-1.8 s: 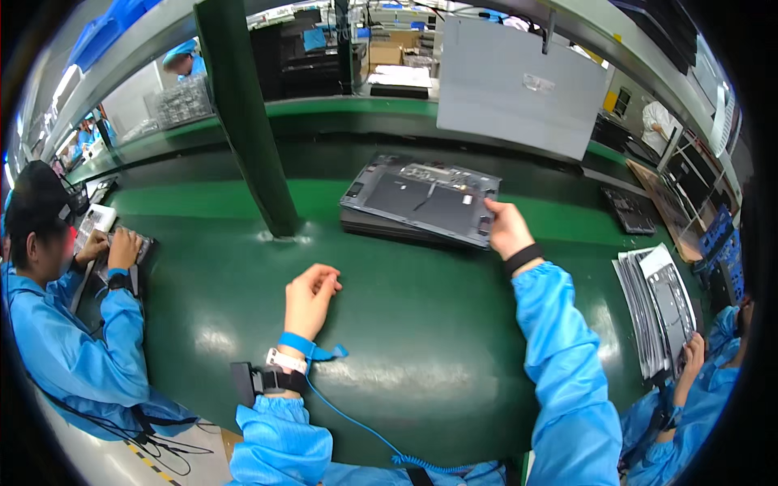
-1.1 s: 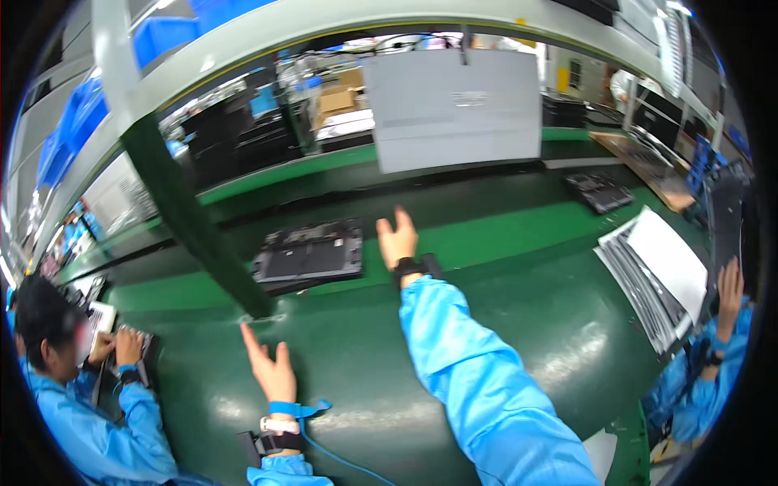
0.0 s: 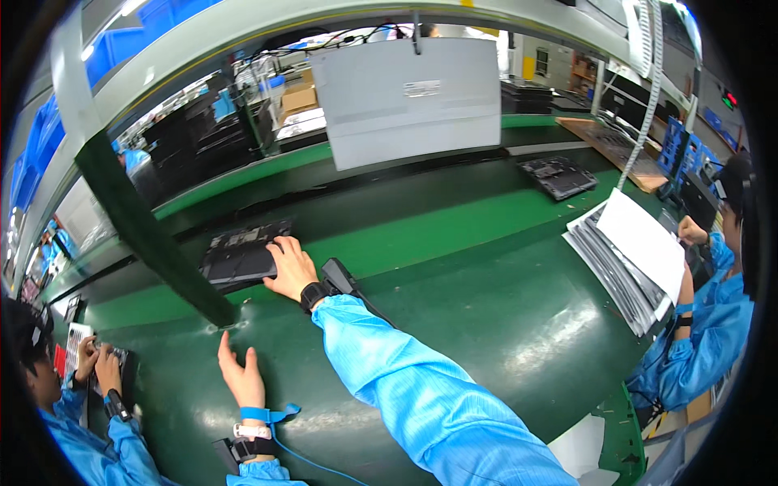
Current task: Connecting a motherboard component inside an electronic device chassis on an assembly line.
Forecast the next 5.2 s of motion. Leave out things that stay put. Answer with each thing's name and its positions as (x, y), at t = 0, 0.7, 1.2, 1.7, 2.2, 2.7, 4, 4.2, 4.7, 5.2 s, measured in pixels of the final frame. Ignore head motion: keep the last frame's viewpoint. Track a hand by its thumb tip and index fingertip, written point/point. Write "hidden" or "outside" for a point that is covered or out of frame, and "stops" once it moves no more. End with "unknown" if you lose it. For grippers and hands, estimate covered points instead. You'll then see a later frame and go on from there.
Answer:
gray tablet chassis with installed motherboard: (246, 255) (219, 264) stops
gray tablet chassis: (558, 176) (558, 176) (556, 172) (552, 179) (477, 248) (454, 269) (397, 435) stops
narrow motherboard: hidden hidden hidden hidden (455, 266) (455, 266) (455, 266) (357, 432) (356, 433) (362, 426)
left hand: (248, 352)/(224, 332) (244, 360)/(229, 343) (235, 364)/(226, 352) (243, 361)/(235, 352) (248, 349)/(231, 335) (413, 341)/(399, 321) (301, 456)/(287, 430) (367, 446)/(360, 418) (386, 449)/(385, 422) (387, 440)/(384, 423)
right hand: (269, 278)/(272, 246) (535, 199)/(540, 189) (526, 184)/(528, 179) (516, 188)/(515, 184) (447, 288)/(450, 264) (472, 234)/(478, 226) (496, 406)/(482, 401) (496, 417)/(485, 420) (453, 403)/(445, 398) (449, 402)/(443, 396)

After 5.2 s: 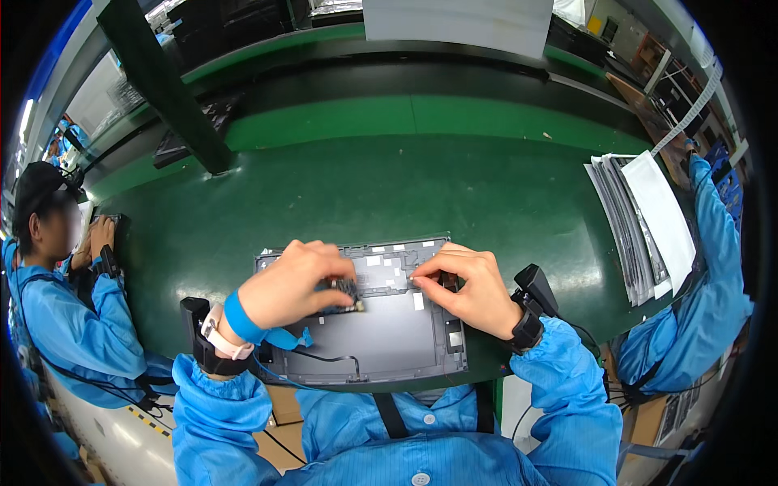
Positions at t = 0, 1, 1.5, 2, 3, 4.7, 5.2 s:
narrow motherboard: (326, 295) (378, 302) (382, 303) (374, 288) (371, 294) (331, 268) hidden
left hand: (344, 311)/(346, 290) (386, 261)/(379, 248) (386, 263)/(381, 249) (379, 247)/(371, 234) (372, 253)/(366, 245) (348, 238)/(341, 229) unknown
right hand: (420, 284)/(415, 275) (421, 276)/(423, 272) (424, 277)/(424, 275) (414, 257)/(413, 253) (406, 256)/(405, 253) (445, 378)/(434, 371) (426, 285)/(425, 274)

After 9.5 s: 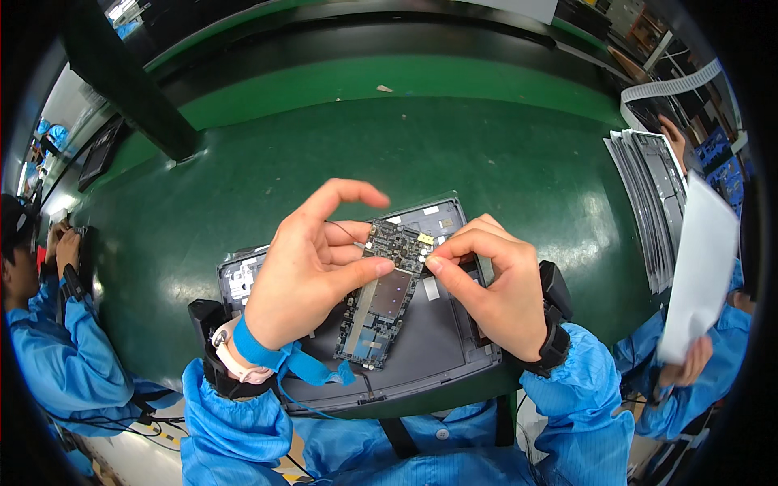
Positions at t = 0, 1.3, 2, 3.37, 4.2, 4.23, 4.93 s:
narrow motherboard: (384, 294) (359, 266) (354, 254) (352, 261) stops
left hand: (386, 264)/(388, 220) (350, 270)/(347, 180) (353, 248)/(352, 225) (343, 280)/(353, 237) (250, 222)/(255, 209) (245, 209)/(250, 204) (251, 198)/(254, 202)
right hand: (436, 265)/(439, 260) (429, 262)/(430, 255) (434, 277)/(423, 268) (434, 281)/(413, 267) (419, 278)/(411, 265) (418, 275)/(407, 262) (316, 276)/(288, 275)

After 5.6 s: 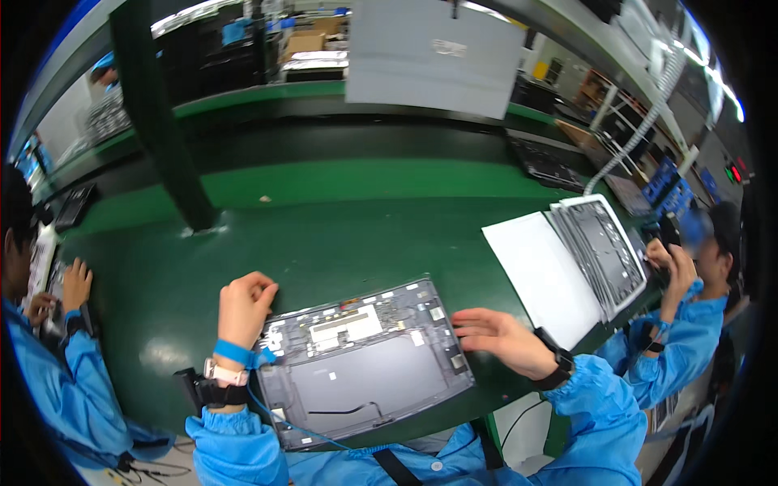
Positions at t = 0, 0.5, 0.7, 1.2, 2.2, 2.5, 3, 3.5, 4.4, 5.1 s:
gray tablet chassis: (362, 362) (378, 362) (392, 316) (319, 166) (259, 163) stops
gray tablet chassis: (550, 163) (550, 163) (550, 163) (550, 163) (531, 161) (532, 161) (478, 194) (380, 342) (376, 361) (374, 357)
narrow motherboard: hidden hidden hidden hidden hidden hidden (421, 169) (421, 169) (308, 307) (373, 345)
left hand: (272, 287)/(270, 289) (265, 272)/(268, 287) (218, 257)/(223, 255) (279, 280)/(267, 266) (263, 292)/(256, 275) (261, 294)/(256, 277) (284, 283)/(278, 264) (258, 268)/(262, 269) (311, 286)/(318, 274) (378, 324)/(381, 309)
right hand: (465, 341)/(453, 318) (450, 323)/(434, 320) (467, 279)/(452, 278) (383, 154)/(373, 155) (521, 185)/(520, 178) (517, 185)/(517, 178) (469, 242)/(468, 225) (371, 423)/(361, 406) (457, 346)/(453, 341) (430, 322)/(430, 316)

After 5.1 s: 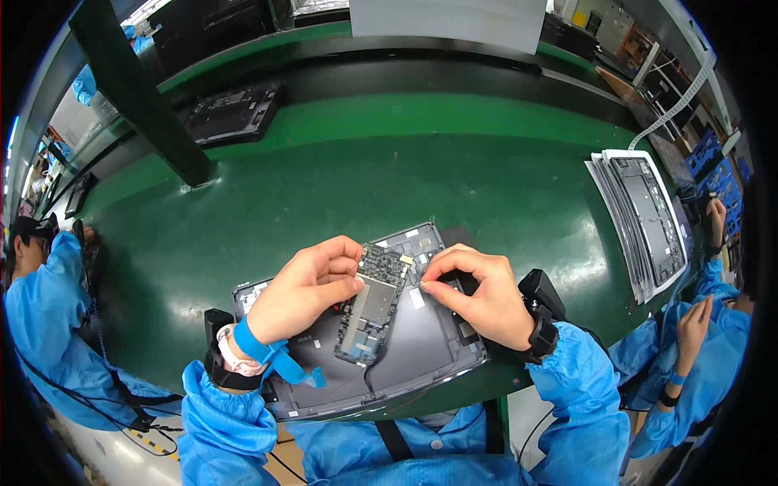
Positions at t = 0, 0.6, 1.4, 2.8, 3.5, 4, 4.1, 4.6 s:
narrow motherboard: (372, 305) (384, 316) (384, 318) (384, 319) (383, 323) stops
left hand: (362, 285)/(369, 266) (375, 297)/(376, 275) (375, 301)/(375, 273) (370, 301)/(371, 273) stops

